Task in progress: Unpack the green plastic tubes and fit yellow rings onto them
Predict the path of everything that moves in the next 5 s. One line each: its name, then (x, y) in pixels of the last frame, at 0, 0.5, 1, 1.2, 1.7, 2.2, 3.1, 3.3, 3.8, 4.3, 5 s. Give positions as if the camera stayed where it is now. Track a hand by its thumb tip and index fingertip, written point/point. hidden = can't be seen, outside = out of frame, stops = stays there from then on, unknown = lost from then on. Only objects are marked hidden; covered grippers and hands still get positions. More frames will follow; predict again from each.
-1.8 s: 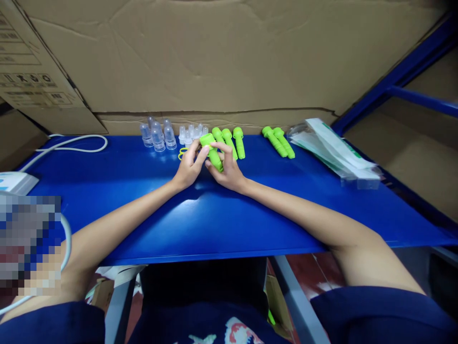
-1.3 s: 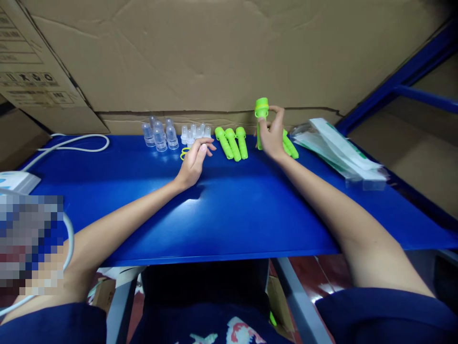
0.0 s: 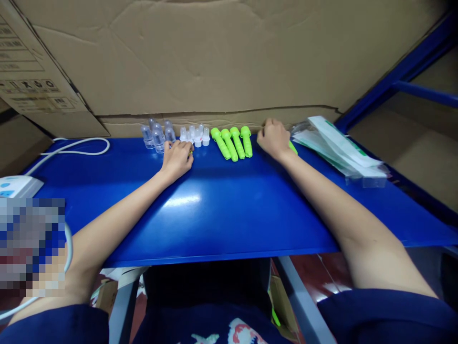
green plastic tube: hidden (269, 137) (226, 144) (217, 155) (221, 162) (221, 162) (226, 170) stops
yellow ring: (192, 147) (196, 145) (193, 143) (199, 146) (204, 146) (204, 147) (212, 149) (212, 148) (213, 149) (215, 146) (218, 147)
left hand: (191, 154)/(193, 153) (195, 149)/(199, 145) (193, 138)/(188, 135) (203, 144)/(197, 139) (208, 149)/(205, 142) (208, 148)/(204, 139) (211, 152)/(209, 141) (215, 156)/(215, 143) (212, 155)/(215, 146) (218, 157)/(220, 143) (218, 158)/(221, 145)
right hand: (262, 131)/(263, 127) (263, 136)/(270, 132) (218, 146)/(221, 135) (209, 158)/(208, 146) (207, 158)/(206, 149) (206, 159)/(209, 152) (207, 165)/(205, 146) (208, 164)/(213, 146) (209, 165)/(207, 139) (210, 160)/(208, 141) (207, 157)/(219, 146)

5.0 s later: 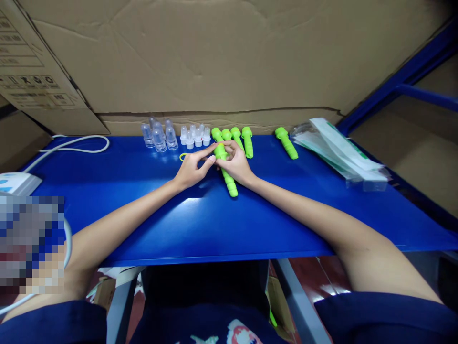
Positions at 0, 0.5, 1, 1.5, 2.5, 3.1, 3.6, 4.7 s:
green plastic tube: (227, 171) (226, 174) (225, 175) (219, 173) (214, 168) (216, 166) stops
yellow ring: (219, 147) (220, 152) (218, 150) (217, 150) (210, 143) (213, 141) stops
left hand: (218, 158)/(222, 146) (217, 161)/(222, 151) (218, 166)/(219, 148) (228, 177)/(220, 147) (220, 171)/(210, 138) (222, 170)/(213, 137) stops
right hand: (208, 158)/(219, 146) (207, 155)/(223, 152) (208, 154)/(222, 150) (212, 149)/(219, 150) (211, 155)/(212, 141) (213, 153)/(214, 139) stops

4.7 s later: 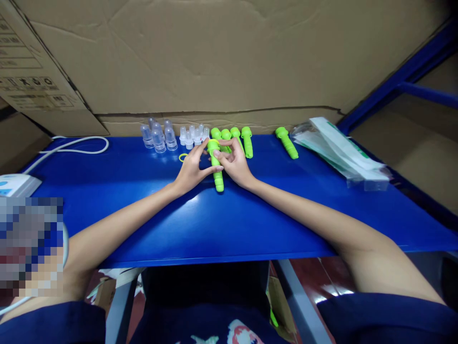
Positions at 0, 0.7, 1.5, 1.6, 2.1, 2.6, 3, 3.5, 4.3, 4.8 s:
left hand: (222, 169)/(213, 138) (222, 168)/(212, 141) (222, 167)/(212, 144) (222, 168)/(212, 144) (225, 172)/(208, 143) (224, 173)/(209, 149) (225, 170)/(211, 158) (225, 172)/(212, 146) stops

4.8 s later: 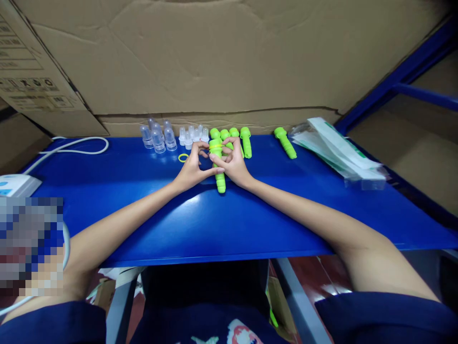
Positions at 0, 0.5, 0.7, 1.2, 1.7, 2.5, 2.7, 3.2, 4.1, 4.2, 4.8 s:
left hand: (224, 172)/(208, 148) (224, 172)/(208, 148) (222, 169)/(206, 145) (216, 162)/(206, 144) (217, 163)/(205, 146) (217, 164)/(206, 151) (223, 174)/(219, 173) (217, 162)/(209, 145) (218, 165)/(205, 149) (218, 164)/(205, 149) (218, 165)/(206, 152)
right hand: (210, 156)/(222, 144) (210, 155)/(223, 147) (207, 156)/(220, 145) (210, 150)/(211, 147) (211, 151)/(212, 149) (211, 152)/(214, 151) (212, 148)/(215, 147) (215, 148)/(214, 141) (214, 149)/(213, 144) (214, 149)/(213, 144) (214, 150)/(215, 147)

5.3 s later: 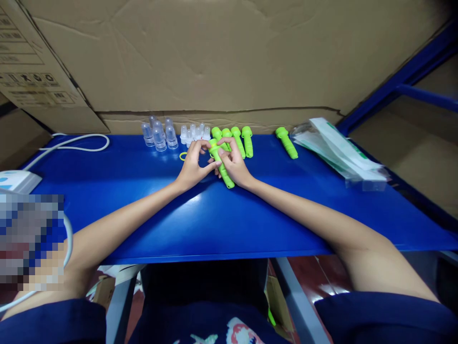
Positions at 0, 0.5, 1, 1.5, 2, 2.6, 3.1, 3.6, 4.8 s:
left hand: (220, 163)/(211, 149) (220, 162)/(213, 148) (217, 161)/(211, 146) (218, 163)/(213, 148) (220, 163)/(211, 144) (216, 159)/(214, 144) (213, 162)/(218, 147) (211, 164)/(216, 145) (209, 158)/(203, 142)

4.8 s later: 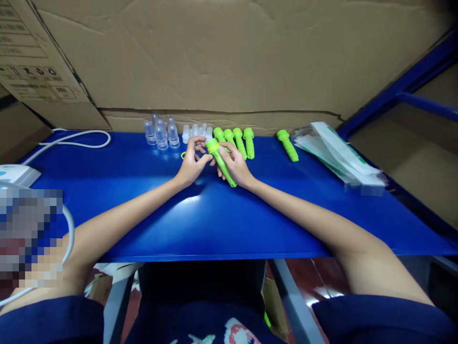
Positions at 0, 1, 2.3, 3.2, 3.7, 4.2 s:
left hand: (210, 158)/(205, 141) (215, 150)/(207, 142) (215, 152)/(214, 149) (217, 154)/(213, 147) (215, 152)/(215, 149) (215, 153)/(214, 152)

